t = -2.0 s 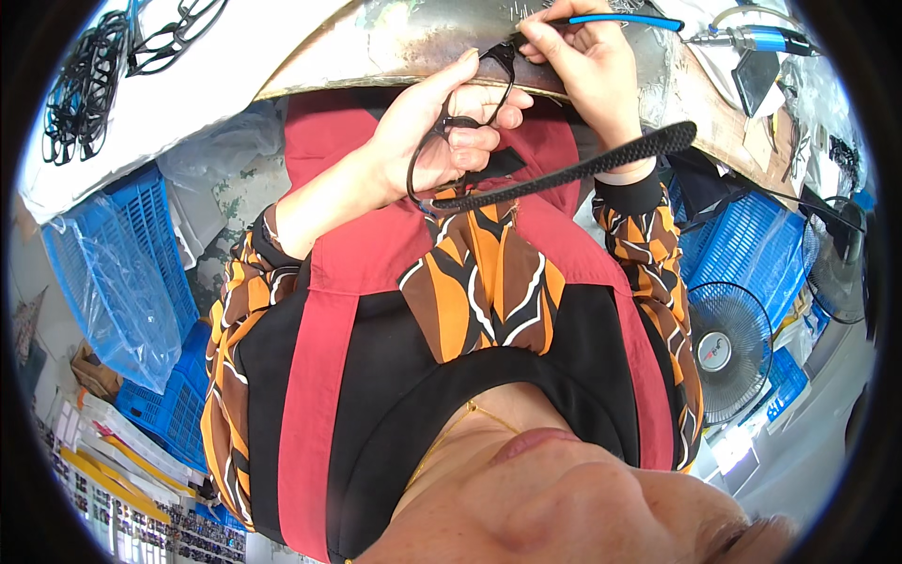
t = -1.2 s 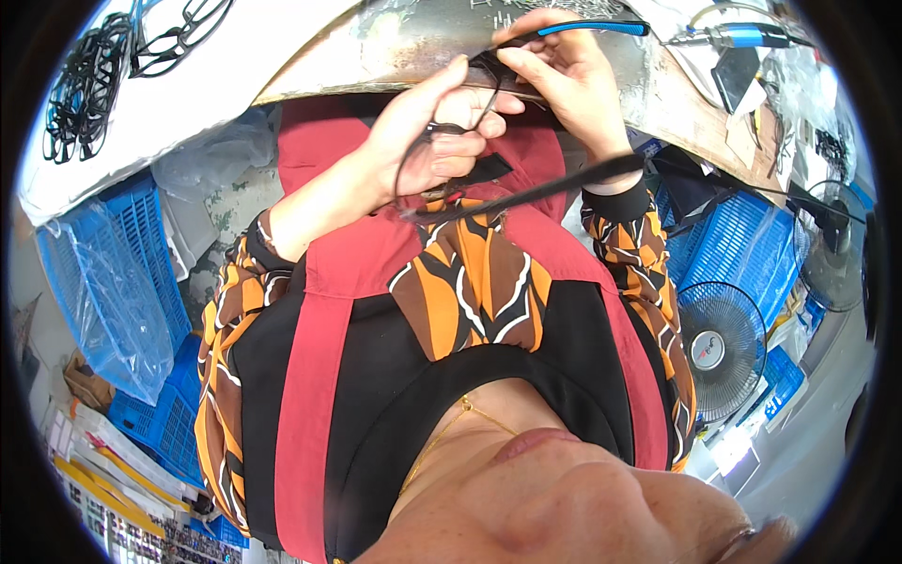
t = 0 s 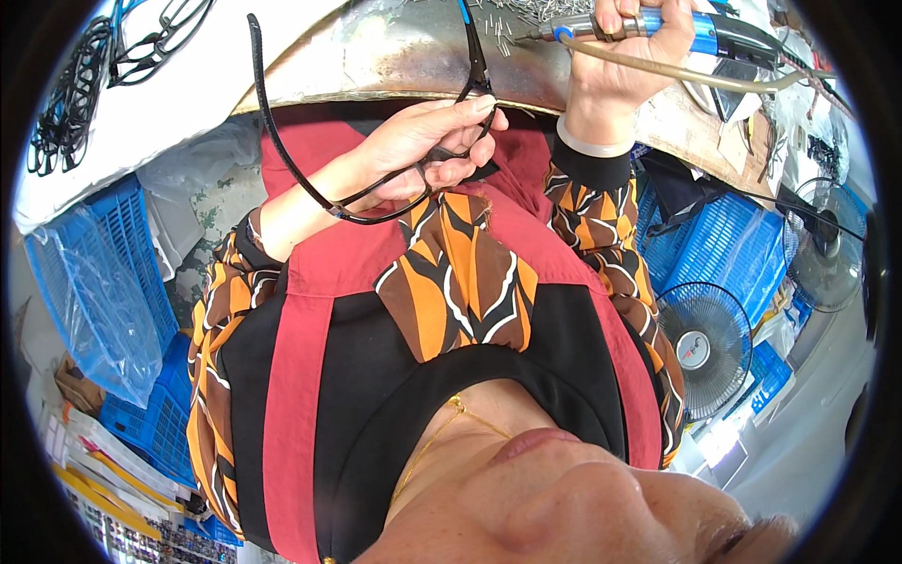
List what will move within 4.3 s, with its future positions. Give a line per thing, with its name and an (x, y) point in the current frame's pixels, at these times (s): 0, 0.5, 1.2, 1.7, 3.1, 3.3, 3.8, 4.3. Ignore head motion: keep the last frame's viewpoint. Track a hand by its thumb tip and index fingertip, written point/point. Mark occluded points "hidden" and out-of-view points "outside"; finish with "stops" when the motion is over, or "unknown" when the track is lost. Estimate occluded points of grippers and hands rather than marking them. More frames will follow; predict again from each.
blue and black electric screwdriver: (679, 31) (691, 48) (690, 88) (680, 44) (631, 4) (713, 57) (740, 56) (740, 56)
black eyeglasses with blue temples: (430, 158) (436, 151) (438, 157) (425, 152) (408, 107) (383, 124) (137, 140) (146, 18)
left hand: (479, 94)/(499, 124) (478, 86)/(503, 117) (481, 86)/(509, 126) (459, 59)/(491, 95) (444, 128)/(443, 111) (426, 215)/(418, 116) (197, 100)/(166, 94) (215, 3)/outside
right hand: outside outside (681, 55)/(711, 40) outside outside (678, 32)/(680, 5) (711, 19)/(760, 50) unknown

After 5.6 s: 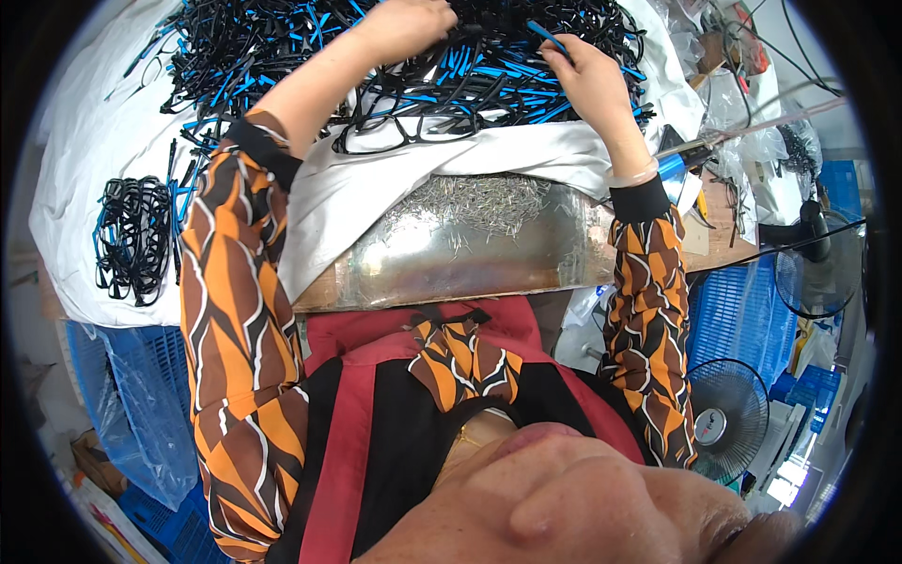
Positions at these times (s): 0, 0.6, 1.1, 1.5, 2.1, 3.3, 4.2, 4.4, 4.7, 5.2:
blue and black electric screwdriver: (674, 166) (674, 166) (674, 166) (674, 166) (674, 166) (674, 166) (674, 166) (646, 145) (629, 182) (579, 187)
black eyeglass frame: hidden hidden (358, 236) (371, 342) (409, 331) (391, 309) (322, 296) (315, 266) (353, 313) (411, 345)
black and blue temple arm: (550, 38) (483, 56) (498, 205) (502, 392) (506, 241) (482, 235) (405, 237) (388, 238) (363, 239) (415, 246)
black and blue temple arm: hidden hidden hidden (502, 372) (482, 244) (424, 283) (379, 307) (469, 268) (237, 384) (293, 332)
left hand: (440, 17)/(438, 6) outside (366, 184)/(412, 183) (366, 269)/(417, 317) (407, 271)/(456, 305) (421, 321)/(375, 313) (256, 305)/(278, 229) (252, 195)/(293, 152) (339, 233)/(375, 229) (435, 294)/(457, 316)
right hand: (546, 49)/(546, 40) (471, 62)/(485, 48) (569, 33)/(591, 26) (461, 411)/(454, 398) (449, 236)/(459, 224) (470, 206)/(471, 196) (611, 161)/(620, 145) (649, 127)/(654, 122) (623, 156)/(620, 148) (562, 137)/(570, 128)

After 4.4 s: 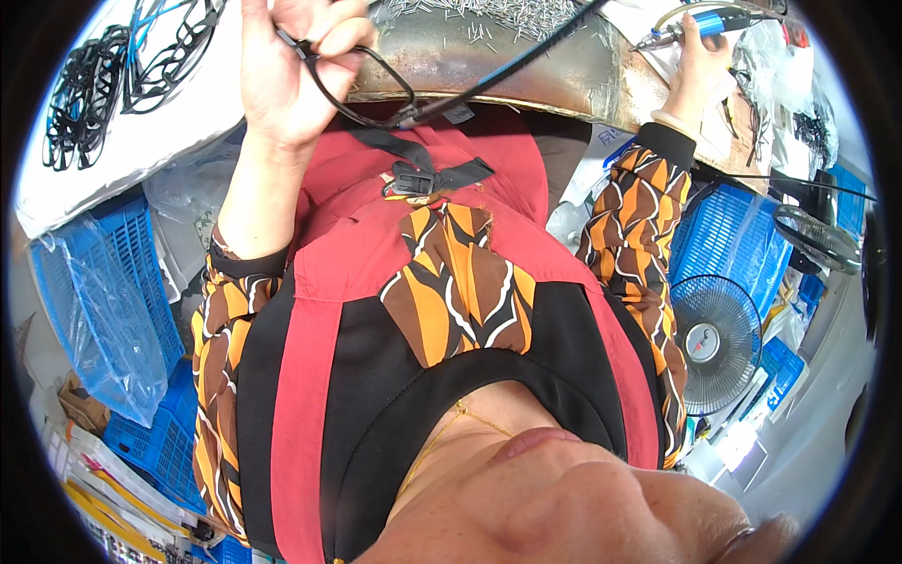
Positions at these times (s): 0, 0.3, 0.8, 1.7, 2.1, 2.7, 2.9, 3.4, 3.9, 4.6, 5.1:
blue and black electric screwdriver: (709, 24) (698, 41) (651, 21) (658, 67) (624, 39) (638, 20) (642, 19) (637, 13) (654, 20) (623, 22) (706, 23)
black eyeglass frame: (304, 49) (349, 113) (421, 162) (429, 157) (422, 155) (399, 110) (396, 108) (397, 107) (413, 113) (407, 119) (156, 187)
black and blue temple arm: (410, 18) (375, 18) (441, 38) (435, 43) (432, 39) (534, 121) (529, 118) (527, 112) (541, 118) (528, 115) (208, 88)
black and blue temple arm: (514, 65) (180, 224) (262, 146) (260, 140) (261, 140) (474, 242) (471, 242) (474, 237) (493, 246) (497, 241) (77, 183)
left hand: outside (347, 3)/(392, 13) (461, 98)/(486, 130) (462, 92)/(491, 123) (455, 88)/(483, 121) (429, 120)/(431, 101) (424, 126)/(426, 108) (429, 125)/(431, 111) (444, 134)/(447, 123) (449, 161)/(438, 117) (215, 167)/(189, 170)
right hand: (717, 7)/(721, 7) (698, 11)/(693, 5) outside (626, 25)/(651, 12) outside outside outside outside outside outside (690, 26)/(739, 35)

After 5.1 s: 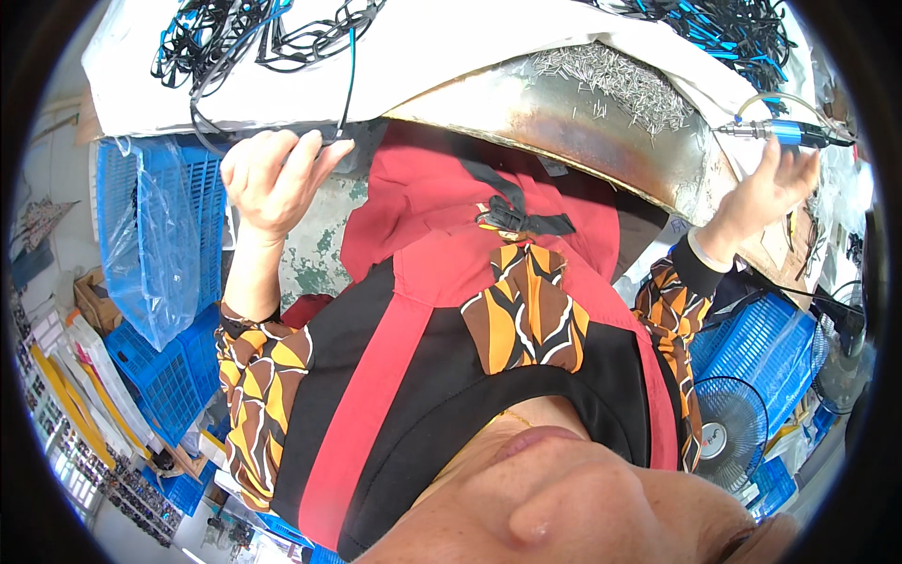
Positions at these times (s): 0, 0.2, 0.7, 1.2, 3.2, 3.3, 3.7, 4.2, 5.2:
black eyeglass frame: (275, 138) (331, 36) (330, 20) hidden hidden hidden hidden hidden hidden
black and blue temple arm: (351, 70) outside outside hidden hidden hidden hidden hidden hidden
black eyeglass frame: hidden hidden hidden hidden hidden hidden (519, 186) (527, 196) (525, 165)
black and blue temple arm: hidden hidden hidden hidden (674, 119) (686, 128) (671, 130) (645, 125) (648, 125)
black and blue temple arm: hidden hidden hidden hidden (647, 107) (666, 123) (642, 116) (610, 118) (603, 172)
left hand: (334, 144)/(315, 136) (377, 52)/(375, 17) (380, 16)/outside outside unknown
right hand: (769, 136)/(808, 150) (678, 48)/(707, 18) outside outside (635, 111)/(644, 104) (645, 116)/(654, 108) (623, 111)/(624, 105) (607, 108)/(609, 106) (613, 105)/(628, 97)

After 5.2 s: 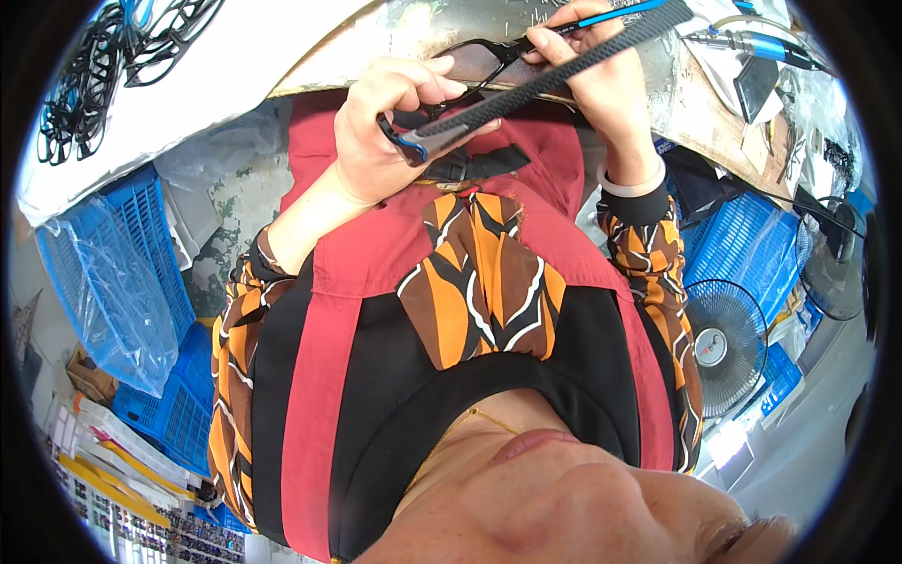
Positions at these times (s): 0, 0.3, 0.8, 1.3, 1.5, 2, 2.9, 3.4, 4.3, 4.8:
blue and black electric screwdriver: (767, 47) (767, 47) (765, 48) (735, 47) (714, 37) (737, 75) (708, 76) (713, 50) (707, 18) (718, 16)
black eyeglass frame: (434, 102) (436, 111) (341, 42) (434, 151) (457, 161) (477, 143) (486, 151) (452, 54) (452, 94) (453, 95)
black and blue temple arm: (584, 21) (555, 19) (514, 15) (474, 15) (496, 25) (491, 19) (497, 28) (615, 164) (588, 108) (587, 105)
black and blue temple arm: (536, 87) (528, 93) (565, 65) (229, 216) (285, 138) (296, 105) (295, 115) (501, 170) (532, 229) (536, 222)
left hand: (457, 115)/(398, 89) (453, 126)/(403, 114) outside (463, 59)/(492, 81) (497, 100)/(511, 129) (497, 76)/(518, 105) (508, 84)/(538, 117) (397, 7)/outside (461, 99)/(468, 104) (469, 112)/(471, 114)

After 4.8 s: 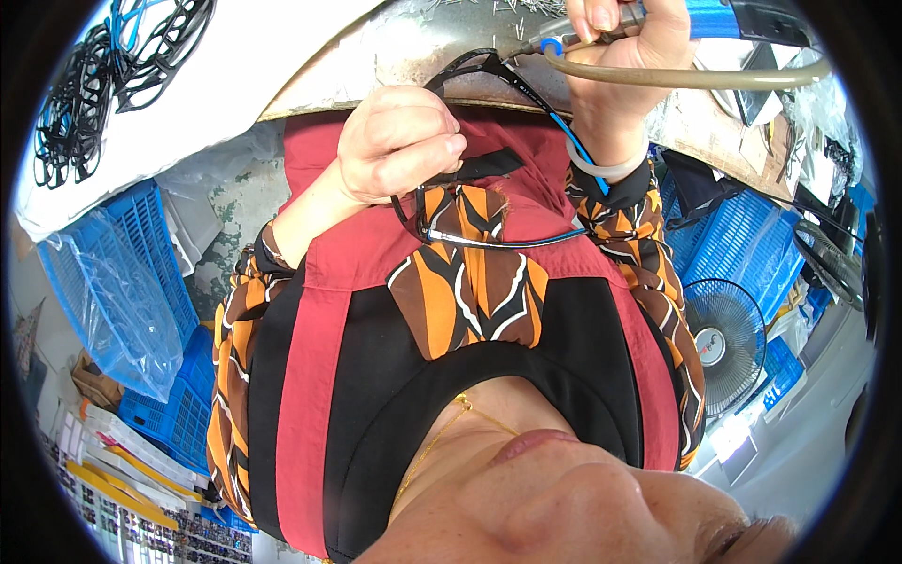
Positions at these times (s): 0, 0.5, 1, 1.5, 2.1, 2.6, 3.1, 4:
blue and black electric screwdriver: (698, 18) outside outside outside (758, 79) (818, 70) stops
black eyeglass frame: (419, 120) (419, 117) (420, 116) (419, 115) (370, 117) (219, 145) (255, 119) (219, 36)
black and blue temple arm: (557, 121) (556, 116) (559, 115) (558, 114) (489, 19) (253, 42) (280, 17) (198, 5)
black and blue temple arm: (505, 244) (507, 238) (510, 234) (509, 231) (509, 153) (125, 136) (151, 122) hidden
left hand: (437, 134)/(435, 140) (437, 132)/(436, 138) (436, 136)/(438, 141) (438, 149)/(439, 146) (412, 238)/(397, 125) (253, 136)/(217, 138) (314, 109)/(292, 105) (281, 54)/(266, 10)
right hand: outside outside outside outside (718, 34)/(719, 3) outside outside outside

